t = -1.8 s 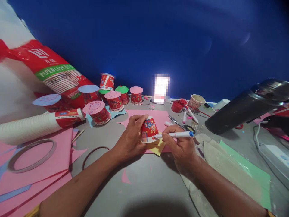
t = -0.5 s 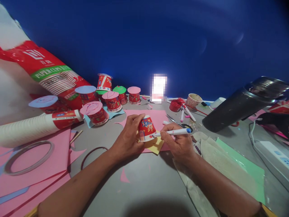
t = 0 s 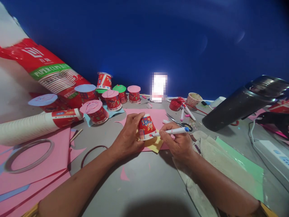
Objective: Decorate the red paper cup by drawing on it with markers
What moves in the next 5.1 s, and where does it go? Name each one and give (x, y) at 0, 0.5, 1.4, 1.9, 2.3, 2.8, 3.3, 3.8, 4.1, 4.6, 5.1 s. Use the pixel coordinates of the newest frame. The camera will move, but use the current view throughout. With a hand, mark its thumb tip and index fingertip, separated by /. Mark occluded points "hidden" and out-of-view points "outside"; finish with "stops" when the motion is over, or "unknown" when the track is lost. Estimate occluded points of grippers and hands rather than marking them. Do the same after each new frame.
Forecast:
left hand: (144, 136)/(146, 114) (146, 136)/(146, 114) (149, 137)/(147, 114) (149, 137)/(147, 114) (149, 137)/(147, 114) (152, 137)/(147, 114) (152, 137)/(145, 115) (151, 138)/(146, 115) (148, 138)/(146, 115) stops
right hand: (161, 130)/(161, 135) (161, 130)/(161, 136) (161, 131)/(161, 136) (161, 131)/(160, 136) (161, 131)/(160, 135) (164, 128)/(162, 133) (164, 128)/(164, 133) (162, 131)/(161, 135) (160, 132)/(160, 136) (160, 132)/(159, 137) (162, 129)/(160, 129)

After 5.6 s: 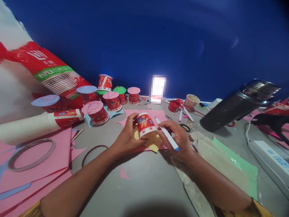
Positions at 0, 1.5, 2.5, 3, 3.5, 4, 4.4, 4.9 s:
right hand: (158, 130)/(157, 128) (161, 130)/(161, 135) stops

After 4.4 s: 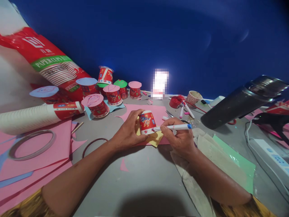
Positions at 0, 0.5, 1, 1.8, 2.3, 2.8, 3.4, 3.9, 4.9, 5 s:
white marker with blue end: (173, 127) (173, 127) (172, 127) (173, 127) (174, 127) (172, 128) (172, 127) (171, 128) (162, 134) (163, 132)
right hand: (161, 127)/(162, 131) (162, 126)/(162, 131) (161, 127)/(161, 131) (162, 127)/(162, 132) (164, 124)/(163, 130) (161, 127)/(161, 131) (161, 126)/(161, 130) (162, 126)/(162, 129) (155, 131)/(153, 131) (157, 129)/(154, 128)

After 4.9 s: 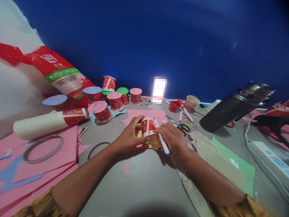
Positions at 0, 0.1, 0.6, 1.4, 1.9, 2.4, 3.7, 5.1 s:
white marker with blue end: (162, 137) (163, 136) (171, 132) (167, 132) stops
right hand: (155, 134)/(153, 134) (157, 133)/(154, 132) (161, 131)/(159, 134) (158, 132)/(157, 135) (157, 132)/(156, 135) (156, 133)/(155, 136) (157, 133)/(156, 137) (157, 134)/(156, 138)

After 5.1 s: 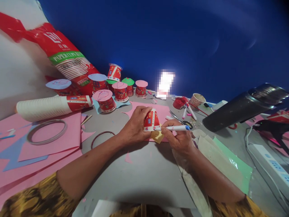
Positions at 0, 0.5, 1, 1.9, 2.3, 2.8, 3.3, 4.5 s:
white marker with blue end: (173, 128) (175, 128) (173, 128) (173, 126) (173, 127) (173, 126) (176, 126) (178, 123)
right hand: (163, 128)/(161, 131) (164, 127)/(162, 130) (163, 127)/(162, 131) (164, 126)/(163, 130) (164, 126)/(163, 129) (165, 125)/(164, 129) (166, 125)/(165, 129) (168, 122)/(168, 125)

